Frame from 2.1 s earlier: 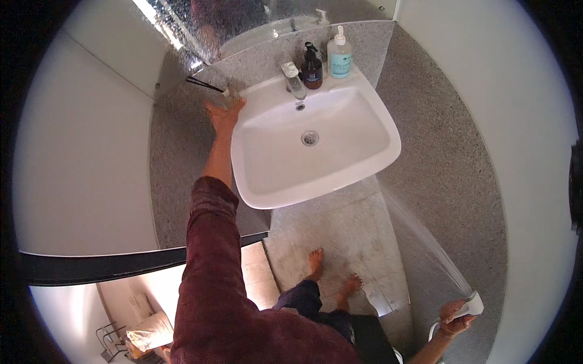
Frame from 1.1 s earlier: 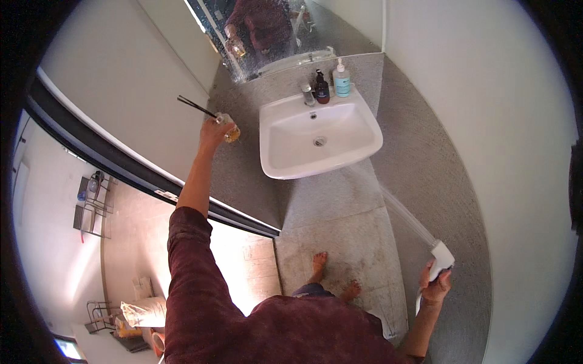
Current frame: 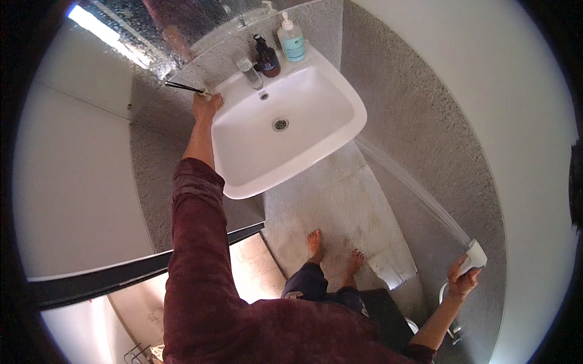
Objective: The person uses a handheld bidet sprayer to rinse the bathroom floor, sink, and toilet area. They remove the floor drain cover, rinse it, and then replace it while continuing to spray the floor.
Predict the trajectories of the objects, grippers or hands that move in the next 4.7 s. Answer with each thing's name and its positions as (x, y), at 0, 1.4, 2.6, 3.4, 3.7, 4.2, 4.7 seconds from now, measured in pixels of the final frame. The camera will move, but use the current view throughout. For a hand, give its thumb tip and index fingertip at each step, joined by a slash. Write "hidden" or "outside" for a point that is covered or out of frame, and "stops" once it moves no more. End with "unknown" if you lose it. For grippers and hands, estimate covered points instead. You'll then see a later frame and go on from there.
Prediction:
white handheld bidet sprayer: (473, 258) (435, 225) (425, 219) (439, 214) (442, 213) (450, 205) (443, 209)
left hand: (220, 94)/(204, 91) (220, 221)/(210, 205) (276, 304)/(273, 296) (227, 199)/(214, 180) (254, 168)/(248, 144) (258, 198)/(253, 163) (258, 198)/(255, 163)
right hand: (481, 272)/(463, 260) (443, 240)/(428, 237) (437, 227)/(420, 228) (447, 224)/(430, 224) (449, 223)/(435, 222) (459, 214)/(443, 213) (451, 215)/(436, 215)

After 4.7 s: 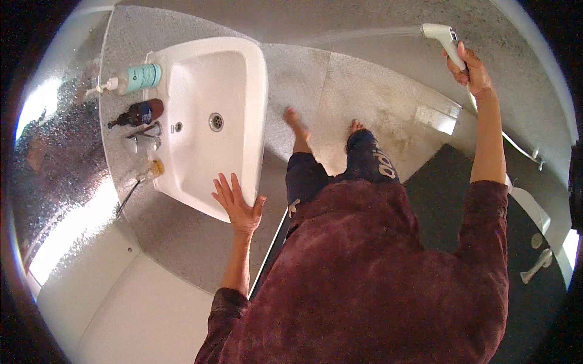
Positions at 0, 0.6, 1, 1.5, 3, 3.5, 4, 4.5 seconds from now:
white handheld bidet sprayer: (445, 41) (441, 32) (439, 40) (476, 45) (455, 48) (434, 63) (444, 69) (478, 92)
right hand: (461, 43)/(444, 53) (457, 37)/(441, 46) (454, 43)/(442, 56) (492, 55)/(469, 61) (469, 53)/(457, 62) (438, 67)/(442, 75) (451, 79)/(450, 82) (486, 99)/(480, 103)

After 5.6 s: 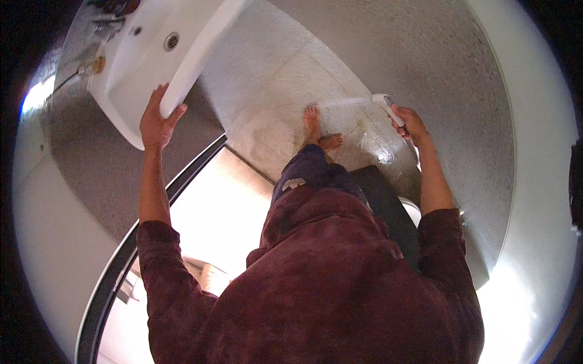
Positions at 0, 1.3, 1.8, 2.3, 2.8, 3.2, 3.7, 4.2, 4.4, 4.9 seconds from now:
white handheld bidet sprayer: (386, 106) (398, 81) (391, 83) (401, 78) (395, 79) (389, 82) (380, 90) (380, 85) (392, 78) (379, 84)
left hand: (188, 106)/(165, 84) (193, 107)/(169, 84) (214, 104)/(188, 76) (217, 106)/(189, 78) (217, 101)/(188, 73) unknown
right hand: (393, 106)/(392, 118) (404, 85)/(406, 93) (401, 80)/(396, 95) (416, 80)/(401, 90) (409, 78)/(399, 91) (401, 79)/(394, 94) (390, 83)/(388, 100) (390, 82)/(385, 98) (405, 76)/(395, 91) (391, 81)/(385, 97)

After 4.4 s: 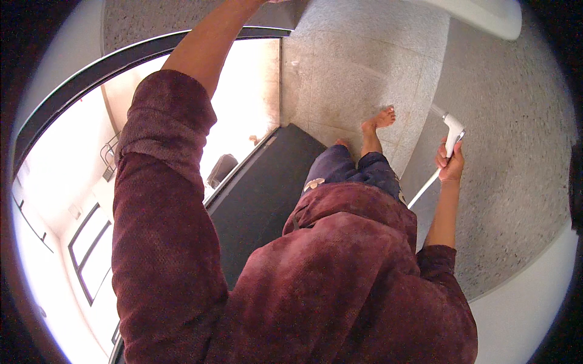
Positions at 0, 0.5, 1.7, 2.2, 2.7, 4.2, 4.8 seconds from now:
white handheld bidet sprayer: (453, 131) (441, 124) (440, 123) (423, 125) (448, 142) (410, 158) (411, 174)
right hand: (462, 142)/(445, 140) (451, 132)/(434, 135) (451, 132)/(434, 134) (433, 127)/(422, 137) (451, 144)/(443, 155) (402, 165)/(409, 161) (411, 177)/(399, 174)

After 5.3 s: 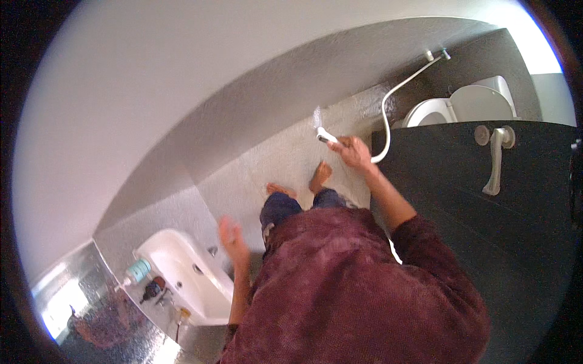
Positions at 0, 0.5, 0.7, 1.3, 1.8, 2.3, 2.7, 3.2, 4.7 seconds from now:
white handheld bidet sprayer: (327, 138) (362, 135) (377, 130) (366, 135) (395, 198) (396, 194) (403, 187) (400, 191) (389, 232)
dark door with metal lever handle: (487, 205) (487, 205) (487, 205) (476, 246) (486, 174) stops
left hand: (242, 223)/(234, 218) (361, 132)/(368, 142) (376, 123)/(381, 140) (369, 143)/(359, 135) (390, 205)/(387, 193) (396, 202)/(391, 189) (402, 191)/(397, 181) (400, 197)/(395, 185) (387, 237)/(386, 223)
right hand: (331, 146)/(339, 147) (360, 145)/(359, 144) (370, 140)/(367, 141) (514, 182)/(521, 184) (428, 302)/(424, 291) (404, 336)/(401, 331) (383, 327)/(378, 322) (380, 307)/(372, 305) outside

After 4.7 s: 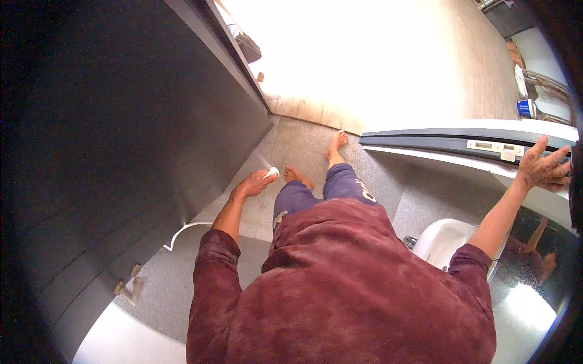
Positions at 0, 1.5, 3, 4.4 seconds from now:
white handheld bidet sprayer: (271, 174) (270, 170) (278, 162) (281, 158)
left hand: (276, 176)/(268, 182) (274, 175)/(267, 179) (282, 167)/(274, 171) (284, 162)/(277, 170)
right hand: (543, 133)/(561, 143) (543, 138)/(563, 155) (543, 135)/(557, 141) unknown

